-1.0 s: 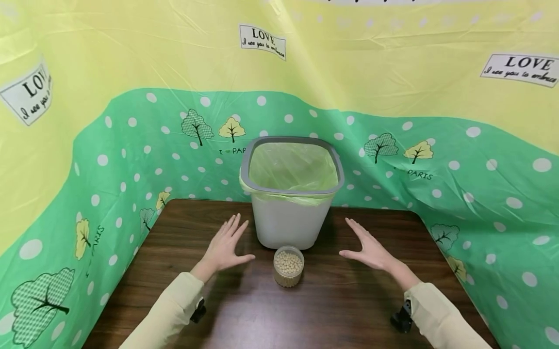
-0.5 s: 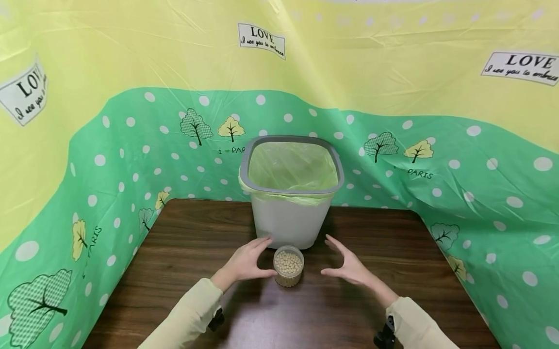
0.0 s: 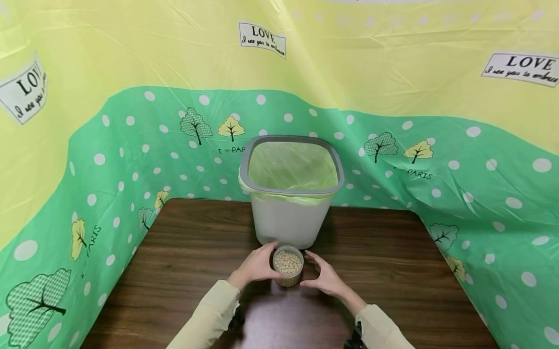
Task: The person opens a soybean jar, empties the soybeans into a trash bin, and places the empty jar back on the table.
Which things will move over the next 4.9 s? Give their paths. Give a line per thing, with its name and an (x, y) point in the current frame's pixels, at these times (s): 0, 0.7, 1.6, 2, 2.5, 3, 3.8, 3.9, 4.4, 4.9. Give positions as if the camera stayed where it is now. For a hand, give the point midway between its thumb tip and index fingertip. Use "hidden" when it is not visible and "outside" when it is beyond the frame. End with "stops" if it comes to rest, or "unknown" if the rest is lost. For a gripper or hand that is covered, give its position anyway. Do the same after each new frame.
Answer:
clear plastic jar: (287, 269) (288, 266) (287, 254) (291, 254) (295, 255) (299, 259) (300, 250) (300, 248) (301, 252) (302, 255)
round translucent jar lid: (287, 260) (288, 260) (286, 248) (289, 249) (292, 247) (295, 250) (298, 242) (298, 240) (298, 243) (299, 246)
left hand: (291, 260) (295, 262) (292, 249) (294, 250) (294, 248) (299, 249) (295, 242) (295, 241) (296, 244) (297, 245)
right hand: (311, 268) (296, 268) (299, 253) (303, 253) (306, 253) (308, 255) (310, 248) (311, 246) (310, 249) (312, 251)

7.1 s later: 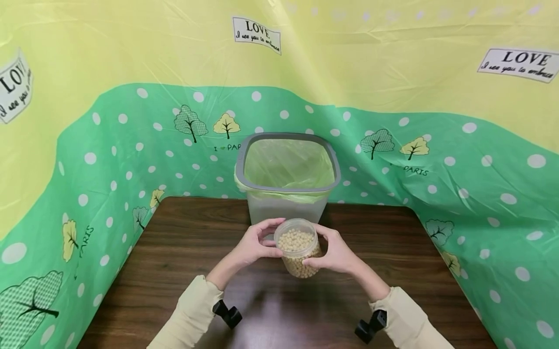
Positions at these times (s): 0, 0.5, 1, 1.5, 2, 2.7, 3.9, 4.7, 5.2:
clear plastic jar: (299, 250) (298, 246) (299, 255) (300, 245) (302, 247) (316, 248) (319, 250) (320, 251) (324, 248)
round translucent jar lid: (296, 238) (295, 236) (297, 244) (298, 235) (289, 227) (239, 243) (226, 268) stops
left hand: (294, 237) (297, 237) (295, 241) (297, 235) (287, 229) (239, 246) (228, 272) (225, 272) (226, 200)
right hand: (309, 243) (309, 242) (310, 250) (310, 242) (313, 243) (327, 244) (331, 247) (331, 248) (335, 246)

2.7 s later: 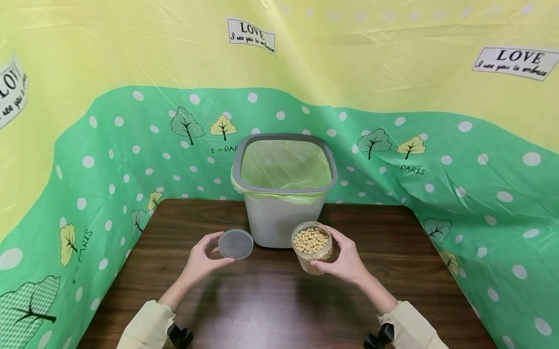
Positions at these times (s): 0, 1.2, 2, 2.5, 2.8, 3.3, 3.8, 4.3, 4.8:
clear plastic jar: (313, 248) (316, 251) (316, 251) (320, 248) (320, 246) (325, 243) (352, 214) (355, 166) (346, 149)
round translucent jar lid: (236, 244) (224, 270) stops
left hand: (236, 247) (226, 273) (223, 273) (223, 202) (237, 174) (247, 172) stops
right hand: (324, 244) (328, 247) (328, 248) (332, 246) (332, 244) (337, 241) (366, 210) (369, 162) (358, 148)

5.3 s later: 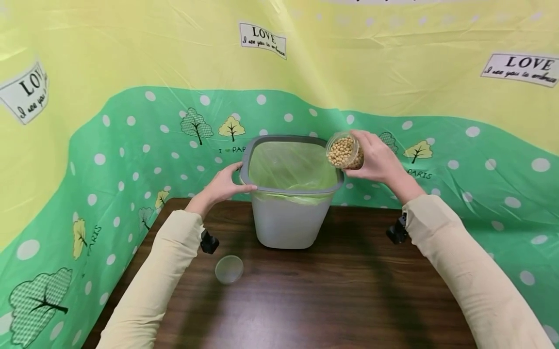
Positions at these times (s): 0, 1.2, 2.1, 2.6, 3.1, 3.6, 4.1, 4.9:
clear plastic jar: (347, 151) (342, 150) (344, 147) (344, 145) (343, 140) (340, 138) (333, 144) (343, 148)
right hand: (357, 152) (353, 152) (356, 150) (354, 150) (350, 149) (346, 144) (340, 149) (352, 154)

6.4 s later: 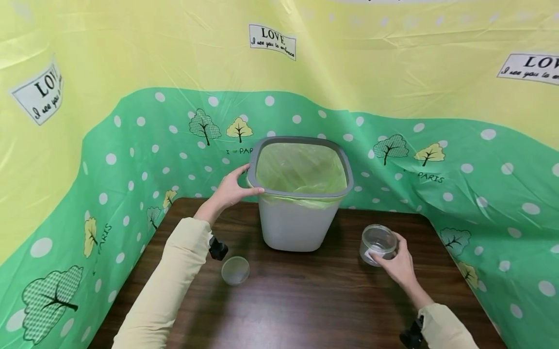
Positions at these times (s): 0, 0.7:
clear plastic jar: (378, 245) (368, 261)
right hand: (393, 245) (381, 261)

